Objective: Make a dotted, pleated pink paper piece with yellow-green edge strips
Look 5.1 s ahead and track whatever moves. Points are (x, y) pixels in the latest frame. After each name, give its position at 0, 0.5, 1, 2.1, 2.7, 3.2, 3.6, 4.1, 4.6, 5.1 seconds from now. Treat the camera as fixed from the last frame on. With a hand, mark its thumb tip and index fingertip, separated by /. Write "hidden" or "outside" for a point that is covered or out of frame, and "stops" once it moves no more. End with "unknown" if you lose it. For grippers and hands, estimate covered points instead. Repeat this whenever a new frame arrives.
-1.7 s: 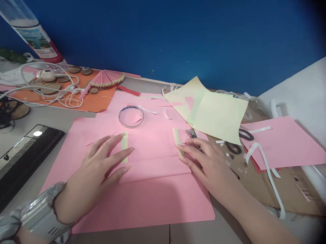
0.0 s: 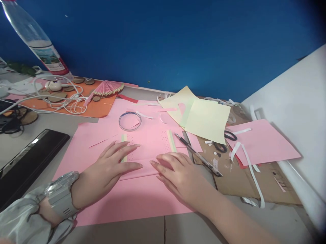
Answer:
dotted pink paper with yellow-green edge strips: (148, 152) (149, 153) (149, 153) (148, 154) (149, 154) (149, 154) (149, 153) (151, 155) (149, 163) (154, 179)
left hand: (118, 165)/(141, 166) (118, 165)/(140, 166) (120, 164)/(140, 166) (124, 164)/(140, 167) (122, 165)/(140, 167) (133, 176)/(139, 153) (130, 174)/(137, 152) (127, 163)/(125, 135) (132, 173)/(130, 138) (133, 176)/(138, 156)
right hand: (161, 174)/(151, 163) (161, 173)/(152, 162) (149, 198)/(144, 172) (153, 203)/(150, 172) (183, 192)/(181, 169) (164, 184)/(155, 166) (161, 211)/(153, 172) (192, 174)/(182, 161) (159, 151)/(159, 138) (182, 164)/(174, 165)

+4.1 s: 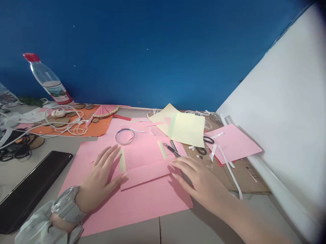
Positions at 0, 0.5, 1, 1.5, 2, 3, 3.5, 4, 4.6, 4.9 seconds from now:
dotted pink paper with yellow-green edge strips: (144, 163) (143, 171) (148, 183) (148, 190) (149, 192) (157, 192) (149, 194) (148, 196) (146, 192) (144, 195)
left hand: (125, 173)/(122, 148) (129, 182)/(126, 150) (130, 183)/(133, 165) (129, 184)/(137, 172) (130, 182)/(136, 164) (160, 216)/(167, 172) (151, 199)/(151, 173) (147, 204)/(153, 175) (134, 188)/(144, 168) (135, 165)/(133, 170)
right hand: (176, 174)/(169, 165) (151, 159)/(150, 148) (170, 168)/(164, 170) (175, 201)/(160, 177) (173, 213)/(159, 195) (185, 213)/(167, 194) (165, 228)/(153, 209) (157, 163)/(154, 157) (175, 179)/(180, 185) (173, 189)/(175, 193)

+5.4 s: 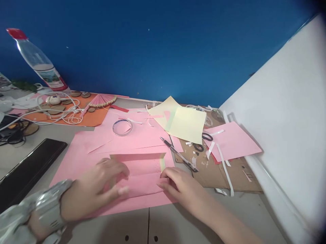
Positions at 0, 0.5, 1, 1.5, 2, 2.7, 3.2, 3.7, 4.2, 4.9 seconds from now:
left hand: (127, 181)/(127, 178) (118, 183)/(113, 187) (118, 184)/(112, 187) (118, 186)/(111, 187) (118, 187)/(112, 188) (116, 187)/(113, 186) (116, 188)/(113, 185) (118, 185)/(113, 185) (117, 185)/(110, 186) (118, 181)/(118, 168)
right hand: (163, 180)/(167, 188) (166, 175)/(173, 186) (168, 170)/(172, 174) (177, 177)/(164, 174) (178, 183)/(163, 174) (180, 190)/(164, 176) (181, 190)/(166, 176) (181, 187)/(171, 176) (168, 175)/(175, 187) (165, 173)/(171, 177)

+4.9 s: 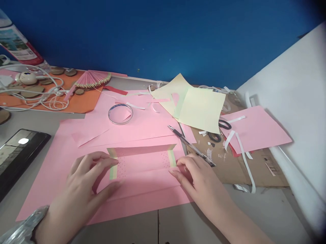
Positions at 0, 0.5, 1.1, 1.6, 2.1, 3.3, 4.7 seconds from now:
left hand: (117, 179)/(116, 164) (116, 177)/(116, 164) (114, 176)/(117, 164) (115, 177)/(116, 164) (115, 177)/(116, 164) (114, 176)/(116, 164) (110, 177)/(136, 179)
right hand: (175, 169)/(182, 173) (175, 168)/(175, 171) (174, 169)/(175, 170) (174, 167)/(177, 169) (174, 167)/(179, 171) (173, 167)/(177, 170) (147, 211)/(129, 193)

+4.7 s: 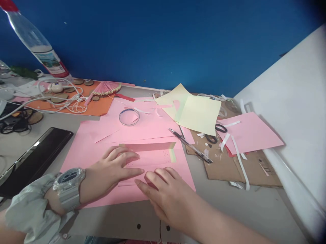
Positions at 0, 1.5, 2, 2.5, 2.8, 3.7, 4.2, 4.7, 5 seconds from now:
dotted pink paper with yellow-green edge strips: (148, 165) (149, 162) (148, 163) (148, 164) (148, 164) (156, 156) (157, 158) (158, 154) (160, 148)
left hand: (121, 169)/(142, 171) (122, 171)/(142, 173) (120, 166)/(144, 172) (120, 166)/(143, 173) (120, 167)/(143, 173) (142, 203)/(151, 172) (134, 202)/(139, 176) (152, 176)/(150, 155) (143, 160)/(142, 159)
right hand: (152, 197)/(137, 182) (131, 210)/(121, 185) (157, 210)/(149, 181) (180, 200)/(170, 177) (188, 202)/(177, 178) (170, 190)/(162, 169) (184, 181)/(178, 163) (171, 171)/(172, 156) (176, 165)/(174, 166)

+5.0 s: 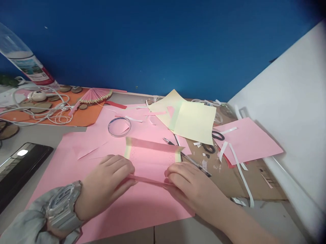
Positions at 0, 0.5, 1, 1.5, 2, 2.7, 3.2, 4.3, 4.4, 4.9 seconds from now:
dotted pink paper with yellow-green edge strips: (152, 163) (152, 167) (154, 162) (153, 161) (152, 162) (151, 172) (150, 165) (149, 167) (148, 166) (149, 163)
left hand: (133, 179)/(132, 177) (129, 181)/(127, 180) (133, 171)/(125, 173) (130, 174)/(133, 160) (131, 180)/(132, 160) (134, 201)/(126, 194) (128, 182)/(133, 188) (134, 193)/(129, 193) (135, 191)/(128, 193) (133, 180)/(122, 185)
right hand: (171, 183)/(169, 184) (169, 201)/(176, 193) (173, 178)/(178, 180) (173, 172)/(177, 178) (171, 176)/(169, 164) (169, 205)/(175, 200) (174, 182)/(166, 184) (165, 190)/(168, 192) (166, 187)/(170, 192) (171, 178)/(177, 188)

